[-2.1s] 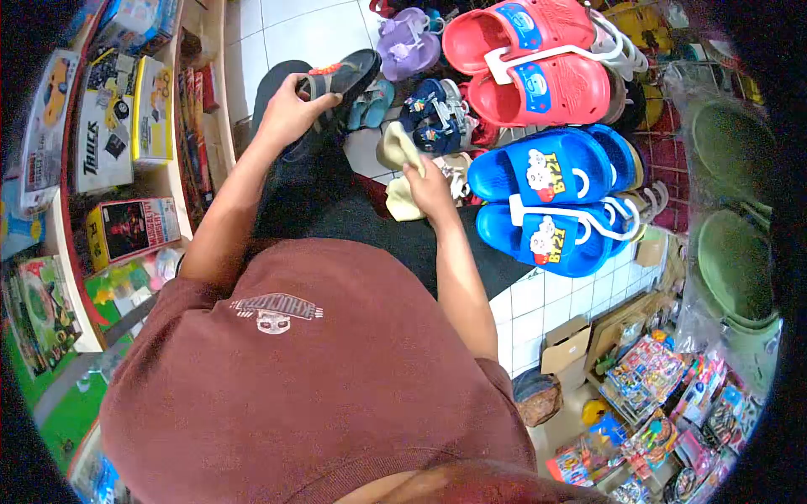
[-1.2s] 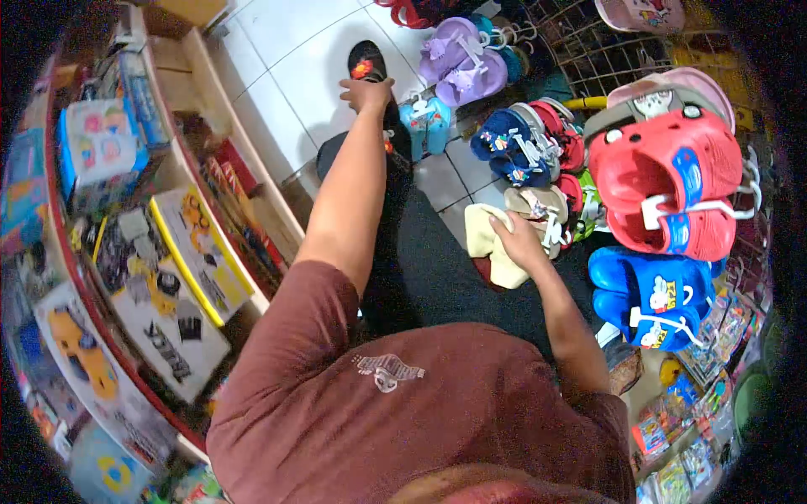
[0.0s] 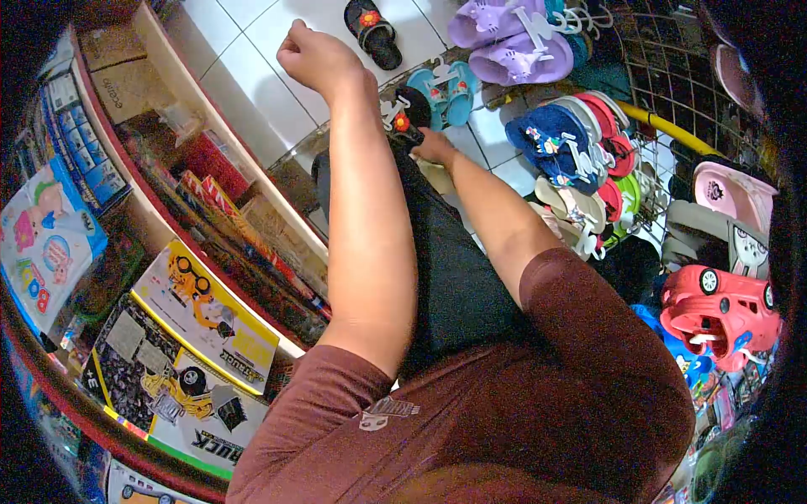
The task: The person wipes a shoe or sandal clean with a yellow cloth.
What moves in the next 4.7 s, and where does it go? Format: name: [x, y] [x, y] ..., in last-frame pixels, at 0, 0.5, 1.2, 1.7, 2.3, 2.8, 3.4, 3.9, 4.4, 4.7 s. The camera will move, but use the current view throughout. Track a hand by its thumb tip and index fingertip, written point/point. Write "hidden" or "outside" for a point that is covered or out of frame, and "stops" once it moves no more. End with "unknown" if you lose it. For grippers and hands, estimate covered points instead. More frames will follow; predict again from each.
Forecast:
black sandal with red flower: [406, 121] [427, 114] [576, 220] [587, 229] [582, 190] [579, 193] [579, 230] [542, 264] [533, 340] [531, 352]
pale yellow cloth: [436, 180] [444, 171] [558, 286] [576, 289] [567, 249] [564, 253] [575, 280] [583, 339] [624, 406] [592, 353]
white plastic sandal hanger: [392, 111] [404, 103] [565, 215] [579, 240] [570, 196] [512, 159] [544, 252] hidden hidden hidden
left hand: [295, 25]/[306, 30] outside/[392, 19] [486, 63]/[487, 117] [569, 218]/[553, 199] [561, 181]/[535, 158] [476, 118]/[441, 111] [519, 120]/[506, 126] [533, 165]/[575, 180] [568, 305]/[583, 294] [571, 313]/[583, 301]
right hand: [410, 148]/[416, 135] [434, 128]/[446, 140] [578, 246]/[576, 257] [594, 253]/[590, 263] [590, 211]/[581, 220] [585, 216]/[575, 222] [602, 243]/[585, 243] [621, 313]/[585, 317] [623, 397]/[642, 412] [583, 355]/[588, 356]

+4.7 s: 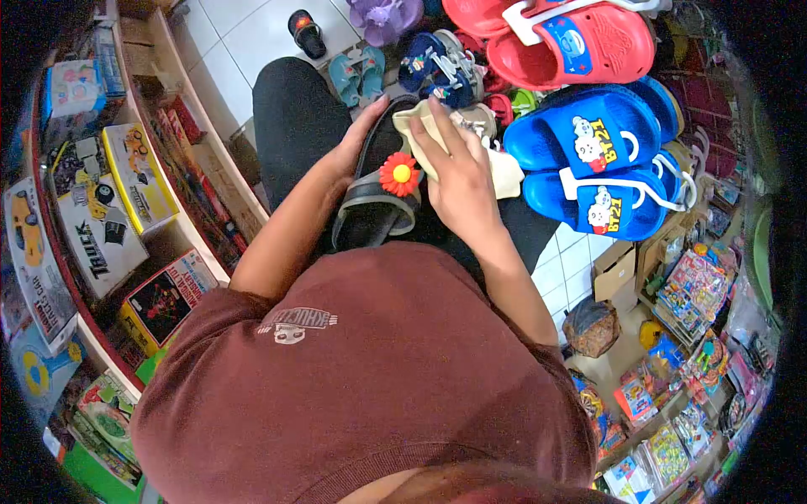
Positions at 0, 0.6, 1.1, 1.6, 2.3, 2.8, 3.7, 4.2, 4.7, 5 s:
black sandal with red flower: [381, 183] [385, 179] [388, 182] [384, 183] [390, 144] [390, 134] [390, 127] stops
pale yellow cloth: [435, 141] [444, 174] [452, 186] [478, 197] [459, 212] [454, 201] [466, 213] [414, 183] [407, 179] [409, 186]
left hand: [381, 94]/[416, 109] [394, 97]/[421, 124] [402, 103]/[426, 133] [406, 111]/[424, 141] [332, 103]/[391, 99] [342, 93]/[401, 100] [341, 88]/[396, 93] [338, 87]/[393, 92] [336, 89]/[405, 100] [346, 85]/[403, 95]
right hand: [439, 165]/[413, 124] [429, 194]/[418, 162] [441, 197]/[428, 174] [420, 217]/[423, 203] [425, 184]/[428, 161] [401, 176]/[399, 162] [410, 170]/[422, 153] [406, 181]/[416, 141] [406, 163]/[394, 140] [406, 151]/[403, 147]

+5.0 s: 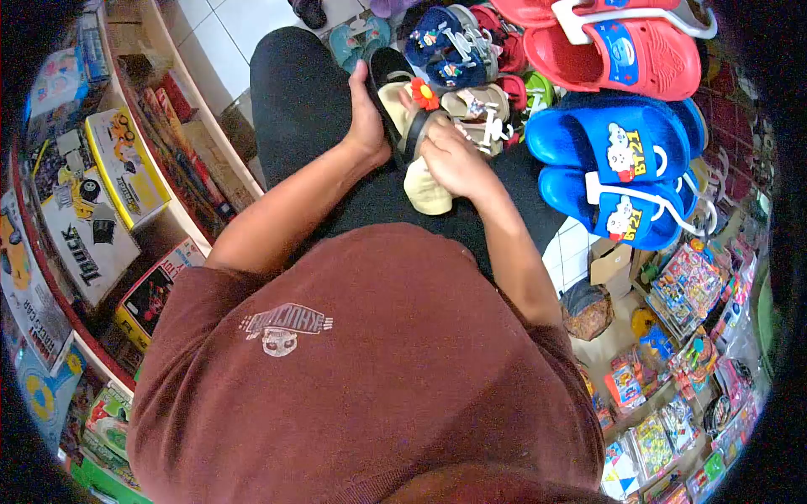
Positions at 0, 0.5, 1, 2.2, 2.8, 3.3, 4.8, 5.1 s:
black sandal with red flower: [403, 103] [406, 118] [409, 156] [419, 172] [415, 180] [399, 197] [416, 167] [409, 165]
pale yellow cloth: [422, 174] [434, 187] [497, 171] [502, 161] [480, 152] [505, 148] [496, 171] [488, 173]
left hand: [357, 61]/[420, 75] [362, 62]/[422, 78] [406, 69]/[463, 105] [443, 97]/[469, 132] [444, 106]/[460, 138] [441, 108]/[460, 122] [433, 85]/[465, 114] [425, 84]/[457, 112]
right hand: [421, 136]/[416, 131] [438, 197]/[436, 167] [498, 175]/[509, 144] [500, 161]/[496, 139] [460, 131]/[463, 127] [412, 161]/[421, 154] [490, 163]/[494, 129] [455, 181]/[453, 153]

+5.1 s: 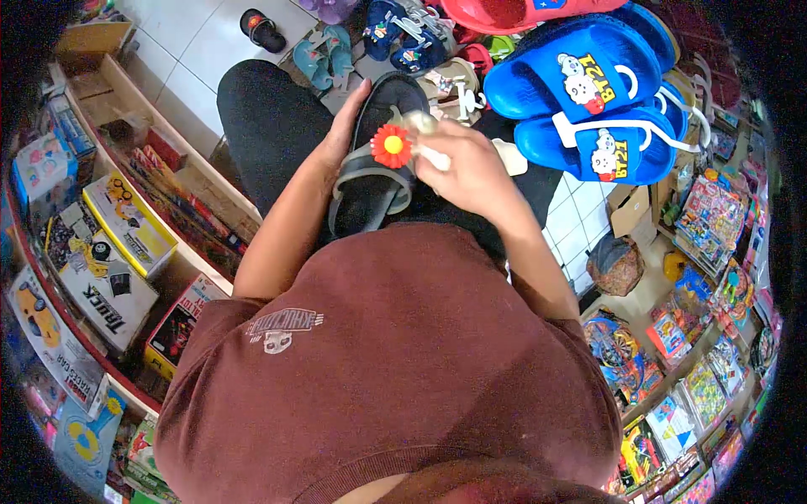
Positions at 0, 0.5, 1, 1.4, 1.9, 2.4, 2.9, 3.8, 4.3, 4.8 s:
black sandal with red flower: [376, 157] [378, 155] [362, 106] [346, 96] [353, 96] [353, 98] [357, 98] [354, 131] [342, 183] [335, 134]
pale yellow cloth: [454, 145] [440, 133] [442, 168] [392, 163] [390, 171] [385, 179] [395, 176] [455, 189] [398, 104] [430, 171]
left hand: [367, 77]/[410, 94] [369, 78]/[409, 95] [295, 69]/[357, 56] [284, 81]/[351, 59] [290, 77]/[355, 59] [298, 76]/[367, 68] [293, 76]/[360, 58] [324, 74]/[358, 76] [326, 101]/[349, 88] [315, 78]/[331, 60]
right hand: [422, 161]/[414, 134] [420, 149]/[417, 112] [423, 143]/[422, 107] [370, 163]/[369, 116] [380, 141]/[384, 110] [372, 158]/[365, 123] [397, 163]/[388, 121] [481, 184]/[450, 149] [420, 156]/[390, 129] [458, 181]/[439, 129]

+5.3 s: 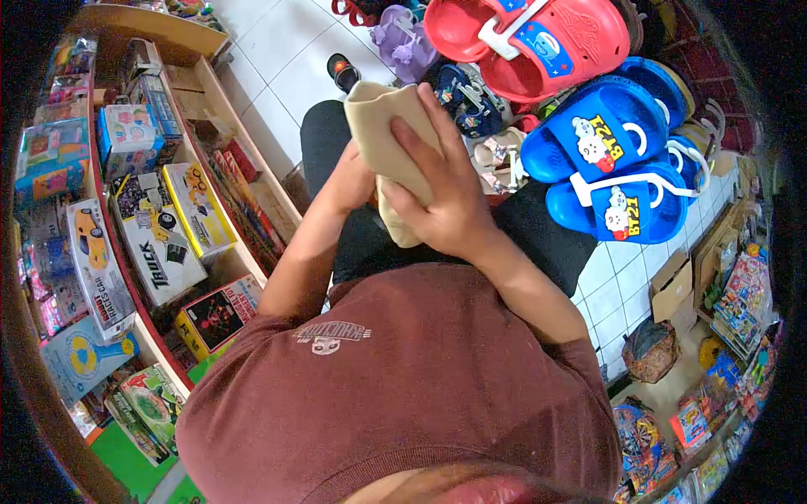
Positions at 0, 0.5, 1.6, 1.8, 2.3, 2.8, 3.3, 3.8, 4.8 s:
black sandal with red flower: [374, 169] [356, 161] [319, 154] [313, 153] [321, 155] [323, 154] [325, 154] [316, 179] [297, 147]
pale yellow cloth: [388, 149] [391, 179] [315, 162] [344, 198] [362, 196] [318, 151] [367, 200] [339, 148] [339, 179]
left hand: [395, 138]/[405, 118] [338, 136]/[349, 100] [267, 121]/[308, 105] [260, 124]/[306, 103] [285, 113]/[317, 98] [320, 120]/[325, 97] [293, 126]/[301, 109] [306, 142]/[325, 126] [268, 122]/[291, 129]
right hand: [395, 185]/[392, 121] [387, 212]/[374, 183] [319, 219]/[299, 167] [351, 245]/[324, 215] [361, 229]/[351, 185] [315, 136]/[313, 86] [380, 229]/[360, 198] [348, 186]/[335, 108] [369, 232]/[330, 198]

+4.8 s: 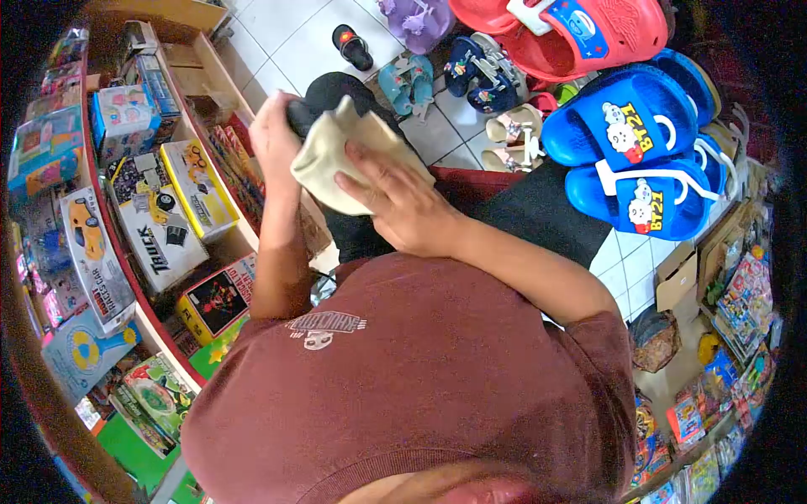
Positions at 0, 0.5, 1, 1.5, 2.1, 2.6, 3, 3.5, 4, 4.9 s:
black sandal with red flower: [303, 120] [335, 151] [381, 165] [375, 148] [396, 157] [393, 154] [400, 148] [354, 81] [326, 37] [322, 20]
pale yellow cloth: [349, 154] [430, 153] [401, 134] [379, 107] [398, 86] [377, 83] [429, 102] [473, 141] [454, 156] [418, 132]
left hand: [270, 94]/[296, 101] [312, 81]/[307, 80] [358, 84]/[399, 78] [359, 77]/[392, 71] [377, 83]/[405, 85] [368, 79]/[393, 73] [376, 78]/[402, 82] [310, 46]/[332, 39] [302, 7]/[305, 6] [287, 19]/[291, 17]
right hand: [380, 211]/[340, 175] [460, 177]/[459, 127] [411, 189]/[409, 137] [384, 159]/[377, 104] [401, 112]/[410, 84] [379, 117]/[383, 84] [429, 99]/[431, 106] [471, 87]/[469, 108] [432, 121]/[436, 120] [409, 107]/[416, 108]

